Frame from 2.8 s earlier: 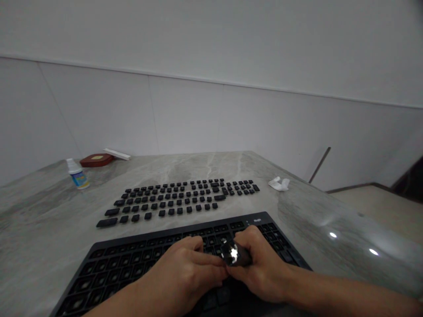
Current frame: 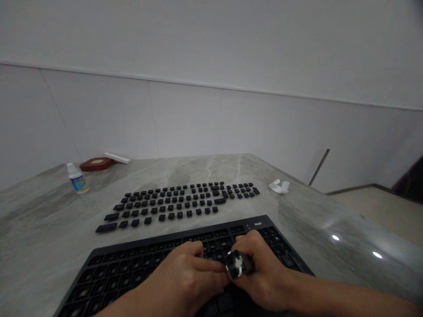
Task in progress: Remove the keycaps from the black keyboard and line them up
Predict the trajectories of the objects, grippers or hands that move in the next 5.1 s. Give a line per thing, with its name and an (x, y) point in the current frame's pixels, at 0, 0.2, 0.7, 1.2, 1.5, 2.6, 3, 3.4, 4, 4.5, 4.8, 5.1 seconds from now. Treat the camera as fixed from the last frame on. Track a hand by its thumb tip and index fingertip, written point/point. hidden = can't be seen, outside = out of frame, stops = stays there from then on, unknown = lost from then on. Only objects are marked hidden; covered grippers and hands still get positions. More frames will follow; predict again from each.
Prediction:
black keycap puller: (240, 264) (240, 266) (240, 269) (241, 271) (240, 272) (264, 265) (284, 236) (261, 225) (256, 290) (259, 287) (260, 257) (253, 230)
long black keycap: hidden hidden hidden hidden hidden hidden hidden hidden hidden (227, 273) (217, 263) (215, 262)
left hand: (226, 285)/(221, 295) (225, 285)/(222, 294) (224, 286)/(223, 294) (225, 287)/(219, 295) (223, 288)/(219, 297) (225, 285)/(228, 286) (222, 285)/(243, 259) (225, 287)/(233, 287) (223, 288)/(224, 291) (219, 282)/(228, 276) (212, 273)/(224, 240) (213, 273)/(223, 257)
right hand: (230, 276)/(249, 282) (229, 277)/(250, 283) (224, 277)/(252, 281) (223, 276)/(251, 282) (228, 276)/(251, 281) (234, 255)/(252, 271) (248, 229)/(257, 247) (241, 229)/(231, 229) (247, 288)/(242, 278) (246, 282)/(241, 271) (246, 247)/(241, 241) (243, 229)/(240, 227)

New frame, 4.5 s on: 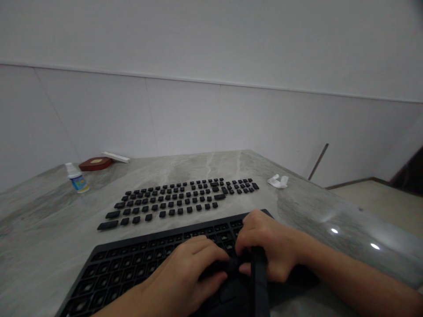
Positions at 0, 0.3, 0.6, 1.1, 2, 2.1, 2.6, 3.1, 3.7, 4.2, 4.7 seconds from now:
black keycap puller: (259, 277) (259, 248) (252, 223) (258, 244) (270, 263) (270, 262) (269, 266) (269, 275) (232, 232) (231, 229) (232, 226)
long black keycap: (228, 265) (218, 256) (216, 255) (212, 245) (208, 233) (208, 234) (208, 232) (209, 234) stops
left hand: (220, 274)/(229, 267) (213, 265)/(224, 233) (214, 265)/(224, 250) (213, 242)/(218, 245) (204, 228)/(208, 223) (205, 231)/(209, 224) (207, 231)/(211, 225) (207, 234)/(211, 226) (210, 237)/(211, 247) (210, 238)/(217, 231) (210, 239)/(218, 230)
right hand: (247, 272)/(241, 263) (246, 239)/(241, 234) (243, 223)/(240, 221) (237, 241)/(239, 247) (237, 255)/(243, 262) (237, 254)/(242, 261) (242, 257)/(239, 261) (250, 259)/(239, 265) (234, 251)/(229, 252) (233, 248)/(230, 250) (234, 248)/(231, 249)

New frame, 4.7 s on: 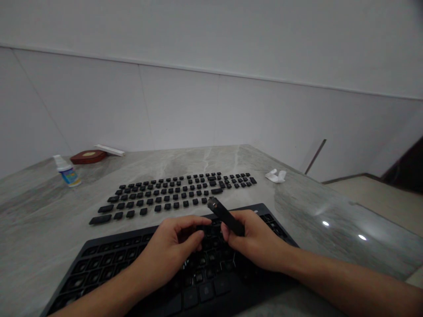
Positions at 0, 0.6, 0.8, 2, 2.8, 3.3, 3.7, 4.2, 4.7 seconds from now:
black keycap puller: (229, 220) (225, 228) (226, 226) (230, 217) (227, 224) (226, 227) (220, 235) (212, 241) (220, 238)
left hand: (206, 233)/(214, 224) (206, 233)/(216, 237) (206, 234)/(213, 237) (205, 236)/(212, 227) (206, 236)/(215, 232) (206, 234)/(215, 238) (208, 236)/(214, 241) (205, 240)/(217, 230) (207, 240)/(216, 231)
right hand: (230, 241)/(227, 243) (229, 245)/(227, 249) (231, 246)/(226, 248) (234, 236)/(235, 240) (229, 239)/(229, 245) (227, 242)/(228, 249) (225, 245)/(220, 248) stops

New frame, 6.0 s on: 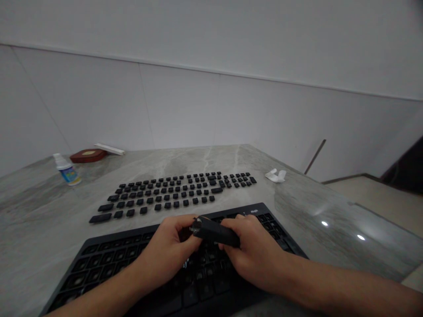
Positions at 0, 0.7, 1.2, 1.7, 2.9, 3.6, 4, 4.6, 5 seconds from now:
left hand: (208, 237)/(217, 234) (207, 237)/(217, 230) (207, 240)/(218, 228) (206, 240)/(217, 230) (194, 252)/(210, 259) (200, 276)/(225, 280) (201, 277)/(229, 280) (199, 273)/(227, 275) (202, 279)/(227, 277)
right hand: (224, 244)/(221, 249) (224, 245)/(220, 250) (224, 243)/(218, 251) (225, 246)/(219, 253) (225, 244)/(221, 250) (223, 242)/(225, 248) (223, 245)/(224, 251) (224, 242)/(227, 250) (230, 244)/(232, 250)

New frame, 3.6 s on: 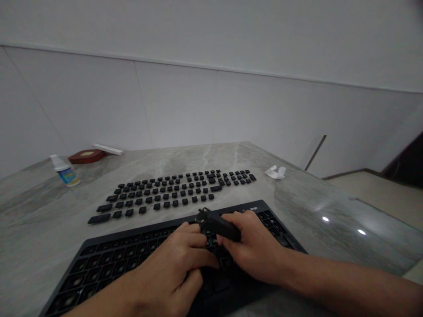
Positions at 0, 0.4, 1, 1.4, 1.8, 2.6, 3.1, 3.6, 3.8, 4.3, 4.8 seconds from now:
black keycap puller: (223, 227) (221, 230) (224, 230) (225, 230) (221, 231) (209, 229) (223, 222) (217, 226) (238, 212) (232, 217) (230, 220)
long black keycap: hidden hidden hidden hidden hidden hidden hidden hidden (207, 237) (205, 218) (200, 220)
left hand: (198, 274)/(223, 278) (199, 276)/(227, 279) (197, 272)/(225, 273) (200, 277)/(226, 275) (201, 280)/(229, 278) (203, 282)/(229, 281) (199, 276)/(226, 276) (197, 273)/(234, 267) (196, 240)/(215, 233) (195, 223)/(198, 219) (190, 224)/(196, 218)
right hand: (222, 240)/(224, 246) (222, 243)/(223, 249) (223, 240)/(225, 248) (229, 242)/(231, 248) (227, 241)/(226, 247) (225, 238)/(218, 239) (227, 234)/(231, 240) (226, 237)/(226, 241) (230, 217)/(223, 221) (230, 219)/(217, 216) (226, 214)/(212, 207)

